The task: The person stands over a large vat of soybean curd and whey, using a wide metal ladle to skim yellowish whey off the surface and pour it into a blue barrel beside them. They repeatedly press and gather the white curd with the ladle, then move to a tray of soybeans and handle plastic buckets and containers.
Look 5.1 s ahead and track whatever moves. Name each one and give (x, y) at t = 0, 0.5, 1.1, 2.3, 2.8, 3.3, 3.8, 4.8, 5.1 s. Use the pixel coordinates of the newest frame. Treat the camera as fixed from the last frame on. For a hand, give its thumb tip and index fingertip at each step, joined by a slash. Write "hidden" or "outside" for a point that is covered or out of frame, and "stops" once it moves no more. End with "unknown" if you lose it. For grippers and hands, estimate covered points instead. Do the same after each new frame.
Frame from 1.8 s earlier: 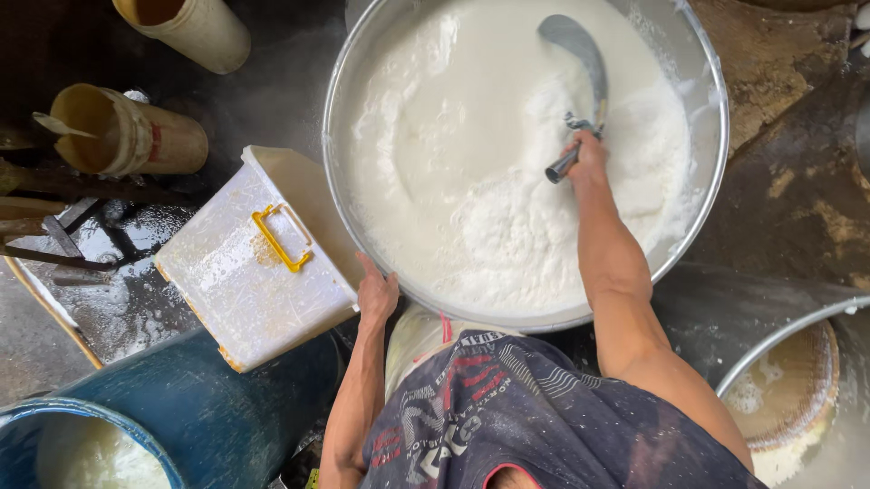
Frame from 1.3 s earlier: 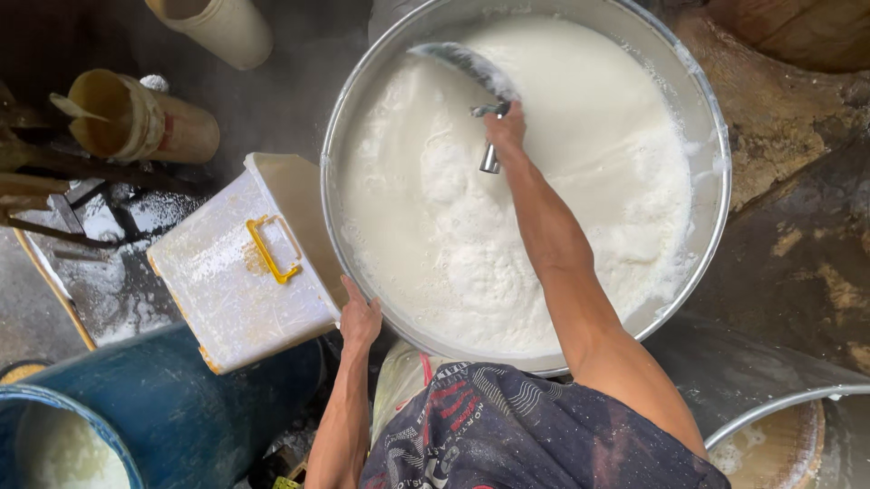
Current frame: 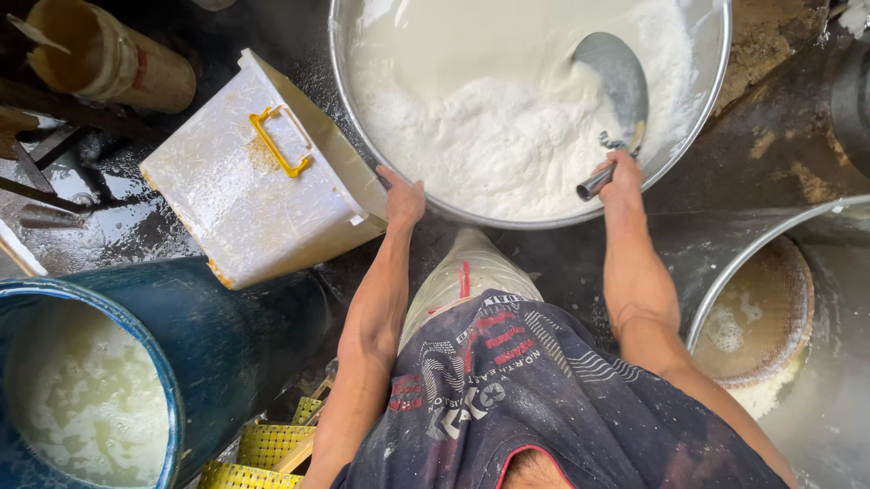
wide metal ladle: (618, 92) outside outside (622, 92) (561, 22) outside (459, 13) (607, 81) (568, 26)
left hand: (424, 177)/(369, 160) (416, 188)/(369, 179) (407, 203)/(364, 196) (419, 182)/(370, 171) (412, 188)/(365, 178) (404, 199)/(361, 192) (406, 195)/(361, 189) (416, 182)/(370, 172) (409, 188)/(366, 180)
right hand: (608, 138)/(618, 138) (547, 42)/(551, 51) outside (623, 138)/(643, 123) (558, 83)/(561, 83) outside (482, 28)/outside (610, 136)/(619, 129) (567, 86)/(570, 92)

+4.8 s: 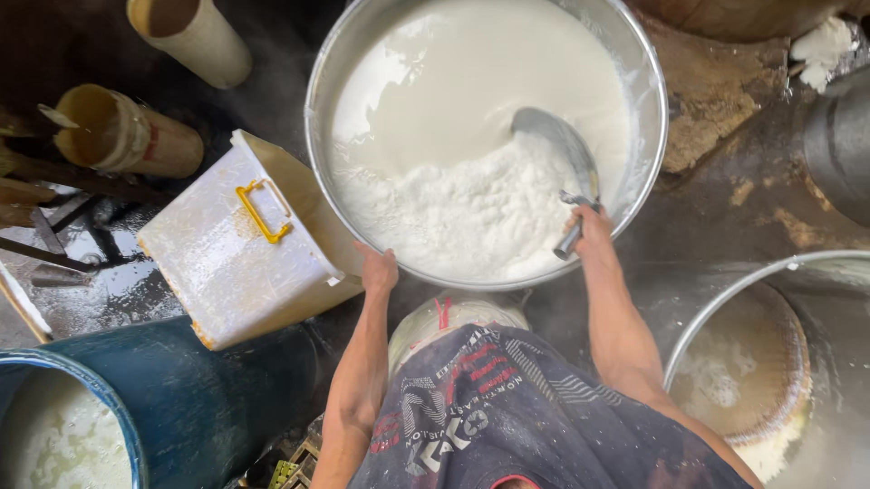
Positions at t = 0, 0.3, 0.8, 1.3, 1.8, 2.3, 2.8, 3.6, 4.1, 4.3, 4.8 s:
wide metal ladle: (564, 152) (523, 107) (412, 53) (455, 128) (534, 171) (657, 217) (827, 399) outside outside (794, 478) (731, 434)
left hand: (392, 246)/(349, 238) (387, 252)/(346, 245) (380, 261)/(341, 256) (383, 249)/(341, 244) (400, 247)/(374, 247) (186, 144)/(168, 128) (505, 305)/(498, 286) (633, 370)/(613, 332) (640, 368)/(622, 348) (632, 364)/(619, 340) (607, 311)/(589, 310)
right hand: (572, 201)/(581, 194) (528, 157)/(531, 162) (436, 86)/(442, 70) (472, 143)/(478, 107) (543, 192)/(569, 154) (664, 311)/(667, 305) (706, 397)/(704, 393) outside outside outside outside

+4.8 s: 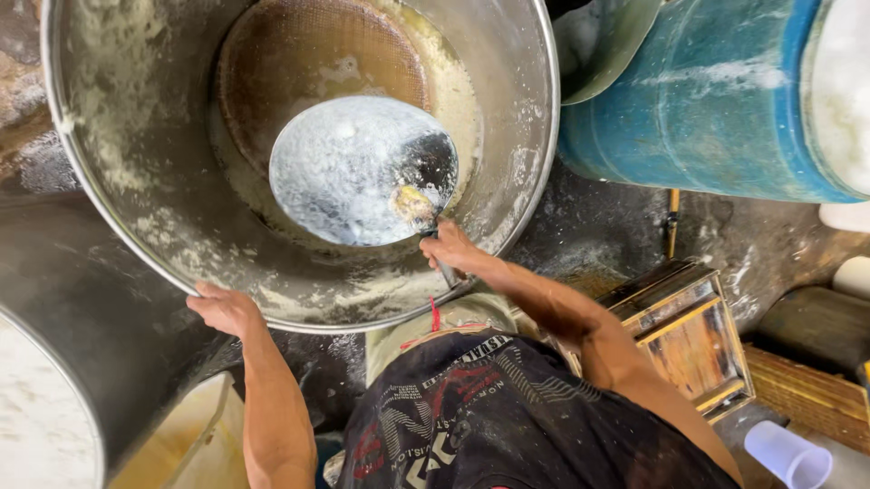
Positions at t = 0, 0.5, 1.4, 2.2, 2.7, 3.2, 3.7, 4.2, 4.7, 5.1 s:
wide metal ladle: (367, 173) (398, 37) (332, 136) outside outside (374, 39) (318, 125) (529, 9) outside outside
left hand: (200, 282)/(206, 291) (212, 311)/(216, 326) (224, 307)/(218, 323) (212, 260)/(208, 275) (227, 279)/(220, 292) (236, 300)/(227, 313) (233, 292)/(225, 304) (215, 256)/(216, 273) (218, 262)/(219, 279) (229, 279)/(226, 290)
right hand: (422, 241)/(426, 237) (434, 61)/(452, 37) (374, 180)/(382, 184) (693, 60)/(672, 79) (498, 56)/(500, 53) (398, 74)/(415, 67) (360, 169)/(370, 174) (563, 108)/(570, 119) (604, 46)/(593, 59) (445, 44)/(451, 35)

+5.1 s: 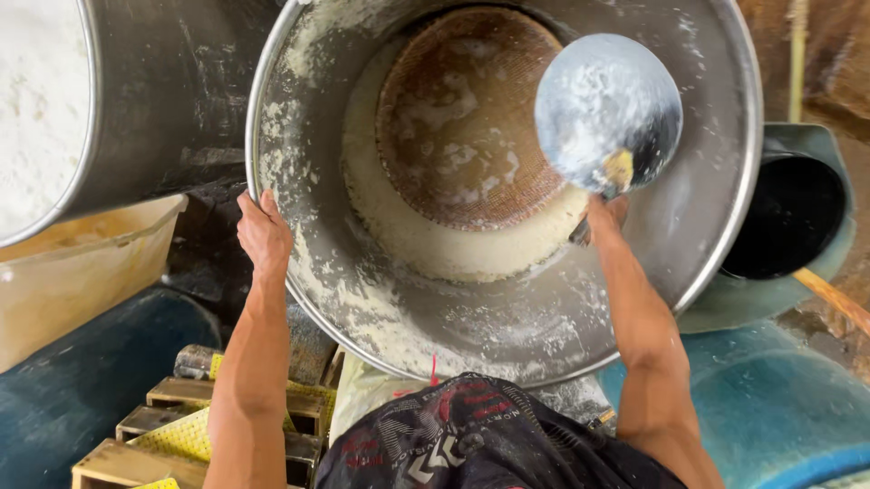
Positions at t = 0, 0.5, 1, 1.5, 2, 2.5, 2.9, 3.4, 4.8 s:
wide metal ladle: (608, 117) (519, 114) (447, 128) (726, 266) outside (148, 40) outside outside outside
left hand: (268, 192)/(256, 193) (262, 212)/(247, 213) (275, 189)/(259, 186) (292, 147)/(287, 155) (287, 231)/(281, 216) (205, 351)/(213, 346) (161, 363)/(168, 362) (39, 439)/(47, 446) outside
right hand: (592, 192)/(602, 190) (507, 163)/(515, 165) (451, 202)/(450, 212) (625, 308)/(615, 312) (533, 253)/(523, 254) (253, 159)/(256, 161) outside outside outside/(6, 437)

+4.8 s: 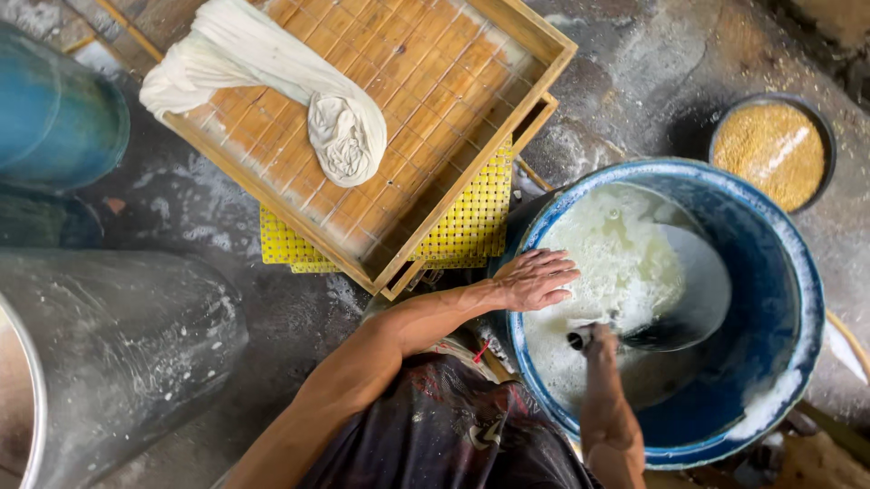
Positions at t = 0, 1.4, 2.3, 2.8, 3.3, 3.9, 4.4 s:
wide metal ladle: (659, 292) outside outside outside outside outside outside
left hand: (565, 297)/(575, 272) (576, 255)/(588, 218) outside outside outside outside outside
right hand: (607, 310)/(595, 310) outside outside outside outside outside outside

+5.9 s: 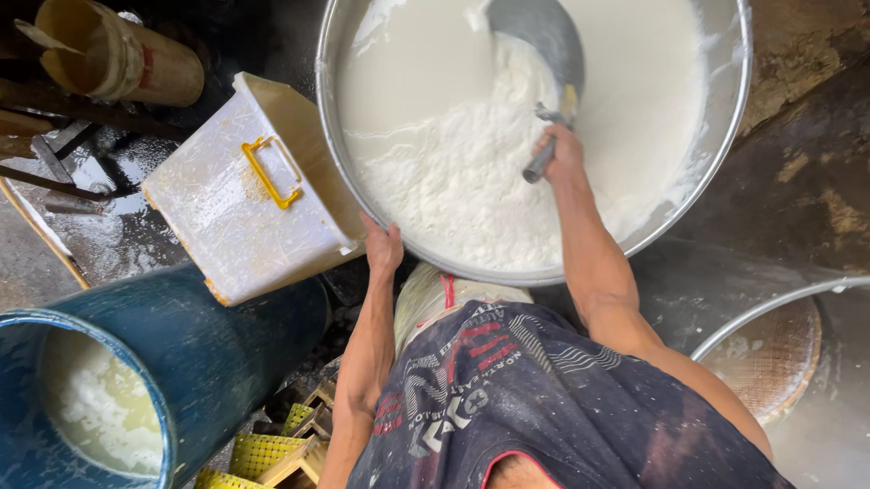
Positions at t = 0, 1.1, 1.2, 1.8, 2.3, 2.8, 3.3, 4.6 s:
wide metal ladle: (546, 52) (513, 93) (542, 101) (608, 142) (519, 32) (415, 27) (509, 85) (525, 32)
right hand: (543, 115)/(549, 116) (535, 115)/(553, 63) (560, 124)/(584, 74) (606, 201)/(627, 185) (528, 98)/(534, 96) (453, 54)/(463, 8) (526, 103)/(542, 50) (529, 102)/(541, 90)

